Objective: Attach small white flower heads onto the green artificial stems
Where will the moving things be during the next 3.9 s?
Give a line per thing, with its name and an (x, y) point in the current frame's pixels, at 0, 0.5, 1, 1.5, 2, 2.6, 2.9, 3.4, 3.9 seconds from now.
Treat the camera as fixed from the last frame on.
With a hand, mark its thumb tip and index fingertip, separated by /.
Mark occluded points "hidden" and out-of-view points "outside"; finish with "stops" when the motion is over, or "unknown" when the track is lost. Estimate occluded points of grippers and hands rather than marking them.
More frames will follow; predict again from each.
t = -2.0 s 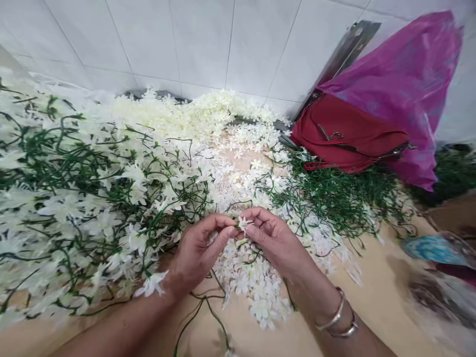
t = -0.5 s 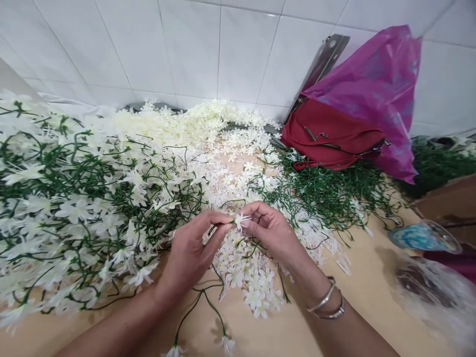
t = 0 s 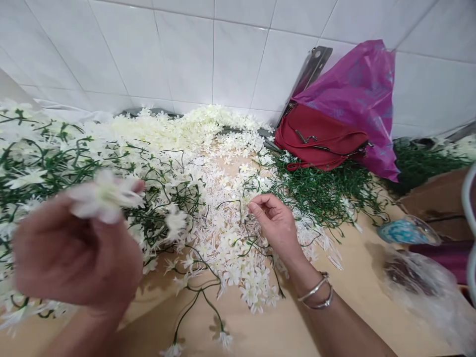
green branched artificial stem: hidden (254, 219) (226, 239) (214, 235) (217, 233) (214, 235) (215, 234) (216, 242) (219, 243)
small white flower head: hidden hidden hidden hidden hidden (235, 209) (236, 217) (248, 211) (247, 209)
right hand: (251, 203)/(252, 207) (244, 211)/(239, 210) (230, 238)/(226, 243) (236, 219)/(239, 215) (237, 219)/(232, 218) (238, 213)/(236, 211) (234, 219)/(236, 219) (244, 211)/(248, 207) (242, 210)/(244, 208)

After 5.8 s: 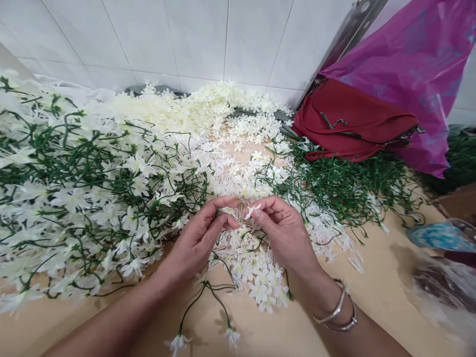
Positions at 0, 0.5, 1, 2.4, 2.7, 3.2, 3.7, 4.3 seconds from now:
green branched artificial stem: (220, 220) (217, 221) (229, 222) (231, 229) stops
small white flower head: (251, 210) (251, 212) (249, 215) (241, 218) stops
left hand: (227, 215)/(234, 202) (227, 210)/(227, 208) (233, 221)/(239, 205) (234, 220)/(233, 229) (234, 220)/(233, 229) (236, 218)/(235, 225) stops
right hand: (250, 209)/(254, 213) (250, 211)/(253, 213) (248, 214)/(249, 214) (238, 218)/(242, 222) (236, 217)/(241, 222) (240, 218)/(244, 217) (238, 219)/(243, 221) (236, 217)/(241, 218)

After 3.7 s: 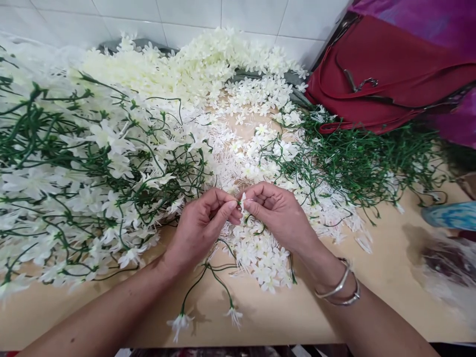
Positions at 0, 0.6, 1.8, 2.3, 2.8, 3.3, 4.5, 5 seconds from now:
small white flower head: hidden hidden hidden (248, 187) (243, 192) (245, 198) (238, 191) (245, 197)
left hand: (236, 202)/(234, 210) (235, 199)/(235, 207) (219, 209)/(224, 206) (234, 203)/(239, 193) (231, 192)/(234, 190) (239, 201)/(242, 194) (239, 200)/(233, 190) (241, 205)/(242, 200)
right hand: (239, 202)/(246, 204) (237, 200)/(243, 201) (246, 198)/(240, 195) (259, 185)/(254, 189) (254, 196)/(252, 200) (251, 201)/(251, 206) (246, 199)/(247, 202) (245, 199)/(251, 187)

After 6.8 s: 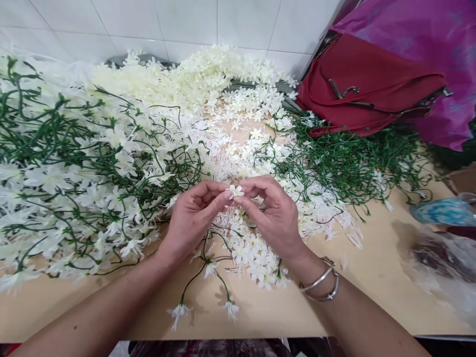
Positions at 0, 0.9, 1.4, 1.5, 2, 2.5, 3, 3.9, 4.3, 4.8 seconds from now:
right hand: (238, 197)/(240, 188) (240, 195)/(237, 196) (241, 193)/(237, 197) (239, 196)/(236, 197) (238, 197)/(238, 199) (239, 195)/(241, 199) (240, 192)/(245, 191) (243, 196)/(241, 201) (243, 194)/(232, 190) (242, 193)/(243, 196)

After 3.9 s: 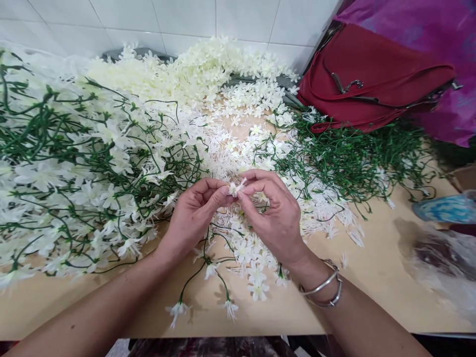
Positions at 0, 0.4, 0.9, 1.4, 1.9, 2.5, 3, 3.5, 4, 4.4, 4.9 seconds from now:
green branched artificial stem: (225, 204) (225, 205) (223, 204) (224, 206) (227, 207) (232, 215) (227, 218) (225, 223) (222, 187) (231, 177) (241, 189)
small white flower head: (236, 188) (236, 189) (232, 187) (235, 187) (240, 193) (259, 179) (262, 178) (267, 176) (268, 171) (263, 175) (256, 184)
left hand: (235, 187)/(229, 191) (236, 189)/(230, 194) (231, 185)/(225, 191) (236, 192)/(232, 195) (233, 195)/(234, 196) (236, 210)/(241, 207) (234, 218)/(236, 218) (231, 222)/(230, 227) (221, 180)/(226, 172) (235, 170)/(236, 169) (240, 187)/(247, 183)
right hand: (242, 193)/(240, 199) (242, 192)/(231, 188) (241, 190)/(242, 193) (240, 193)/(239, 198) (239, 193)/(238, 187) (259, 179)/(260, 181) (260, 176)/(264, 180) (264, 173)/(268, 177) (268, 170)/(270, 174) (261, 173)/(261, 175) (253, 182)/(255, 184)

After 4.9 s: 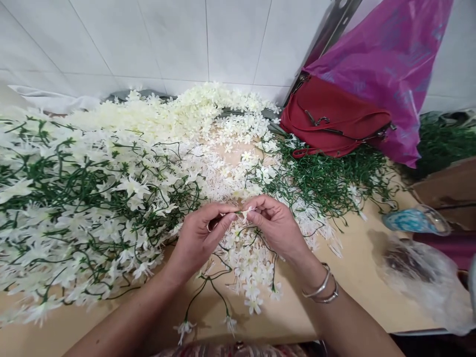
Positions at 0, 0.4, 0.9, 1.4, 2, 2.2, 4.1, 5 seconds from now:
small white flower head: (246, 213) (246, 213) (239, 216) (238, 220) (239, 220) (238, 220) hidden hidden
left hand: (234, 217)/(239, 213) (234, 217)/(240, 216) (232, 218)/(235, 224) (234, 222)/(236, 229) stops
right hand: (244, 213)/(246, 212) (243, 215)/(245, 214) (237, 217)/(241, 216) (237, 221)/(243, 220) (238, 220)/(243, 219) (236, 220)/(242, 219) (264, 211)/(262, 211) (274, 203)/(272, 201)

